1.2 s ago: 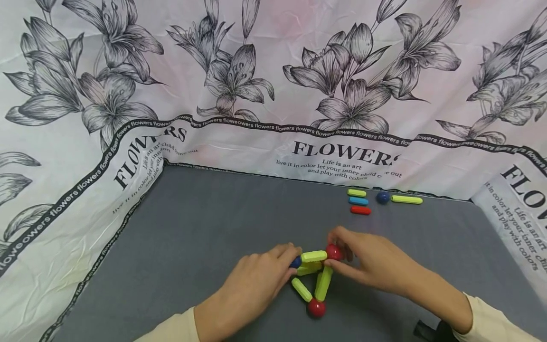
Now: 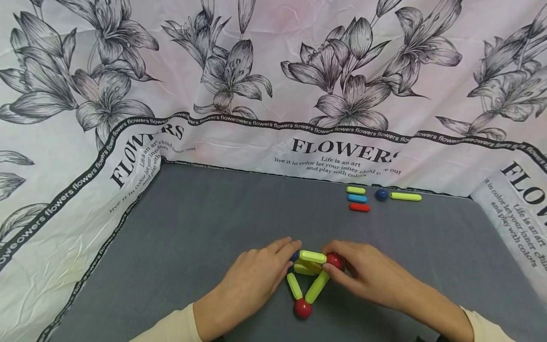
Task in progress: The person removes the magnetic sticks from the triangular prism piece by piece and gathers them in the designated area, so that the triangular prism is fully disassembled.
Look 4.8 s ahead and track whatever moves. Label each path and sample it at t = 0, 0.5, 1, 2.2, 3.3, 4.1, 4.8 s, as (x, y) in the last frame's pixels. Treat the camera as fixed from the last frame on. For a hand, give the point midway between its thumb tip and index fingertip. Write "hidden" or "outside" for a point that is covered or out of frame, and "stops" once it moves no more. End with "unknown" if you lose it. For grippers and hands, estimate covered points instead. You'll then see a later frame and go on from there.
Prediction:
red magnetic ball: (335, 260) (335, 262) (339, 263) (360, 242) (388, 209) stops
right hand: (325, 263) (324, 263) (328, 264) (356, 240) (388, 211) (387, 208) (382, 213)

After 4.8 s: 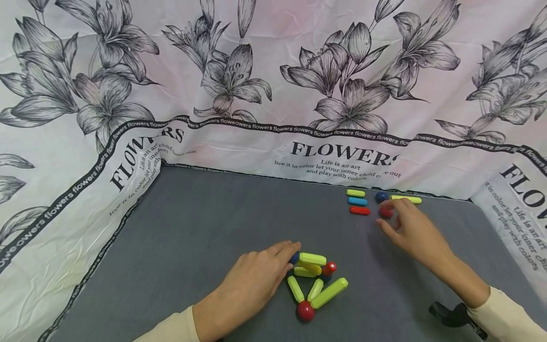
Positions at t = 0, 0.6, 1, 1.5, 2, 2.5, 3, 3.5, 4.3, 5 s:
long lime-green magnetic stick: (329, 293) (329, 293) (322, 297) hidden hidden hidden hidden (335, 308) (393, 258) (413, 225)
right hand: (382, 216) (356, 269) (327, 316) (313, 319) (313, 315) (314, 319) (319, 316) (325, 313) (388, 259) (410, 226)

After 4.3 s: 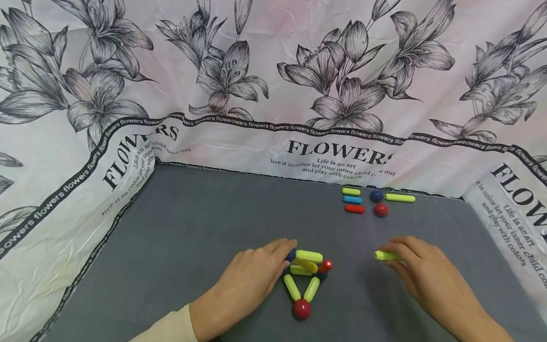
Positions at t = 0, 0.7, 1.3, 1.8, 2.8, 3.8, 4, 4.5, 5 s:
long lime-green magnetic stick: (390, 256) (408, 223) (402, 213) (398, 211) hidden (406, 213) stops
right hand: (384, 257) (405, 224) (401, 212) (398, 211) (384, 219) (328, 272) (324, 271) stops

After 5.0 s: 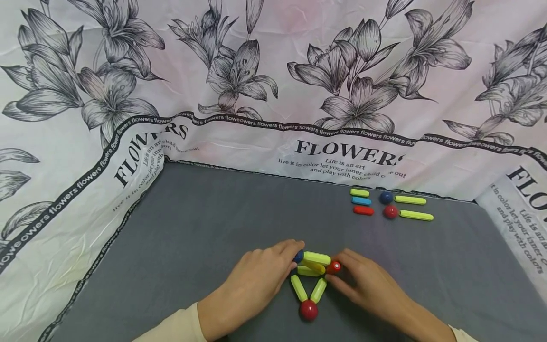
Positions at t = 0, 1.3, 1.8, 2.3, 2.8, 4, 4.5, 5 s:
short red magnetic stick: (334, 267) (352, 250) (369, 236) (371, 222) (365, 221) stops
right hand: (331, 273) (346, 257) (370, 239) (376, 226) (371, 224) (333, 245) (309, 260) (307, 258)

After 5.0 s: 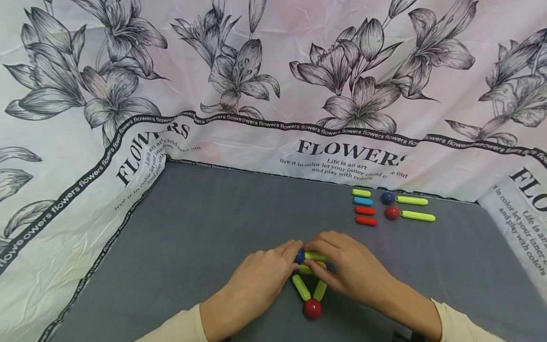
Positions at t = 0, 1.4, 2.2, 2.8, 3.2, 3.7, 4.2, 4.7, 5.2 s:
magnetic stick-and-ball prism structure: (311, 283) (312, 282) (313, 282) (312, 282) (313, 286) (313, 284) (312, 282) (310, 282) (300, 289)
short lime-green magnetic stick: (317, 256) (348, 248) (374, 235) (367, 235) stops
dark blue magnetic ball: (299, 256) (299, 256) (299, 256) (298, 257) (297, 266) (297, 264) (298, 258) (297, 255) (301, 255)
left hand: (303, 254) (302, 256) (302, 256) (303, 257) (300, 265) (303, 270) stops
right hand: (309, 258) (339, 250) (372, 238) (365, 236) (366, 233) (366, 234) (352, 244) (333, 276) (324, 305)

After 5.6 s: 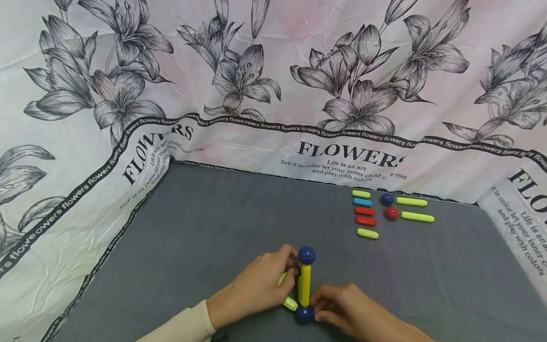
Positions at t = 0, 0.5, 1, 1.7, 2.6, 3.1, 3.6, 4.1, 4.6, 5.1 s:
magnetic stick-and-ball prism structure: (299, 289) (301, 289) (297, 271) stops
dark blue magnetic ball: (307, 255) (314, 256) (326, 270) (324, 271) (334, 263) (360, 253) (388, 238) (397, 232) stops
left hand: (302, 267) (314, 290) (309, 281) stops
right hand: (315, 312) (329, 262) (321, 274) (317, 273) (326, 264) (354, 253) (385, 238) (395, 232) stops

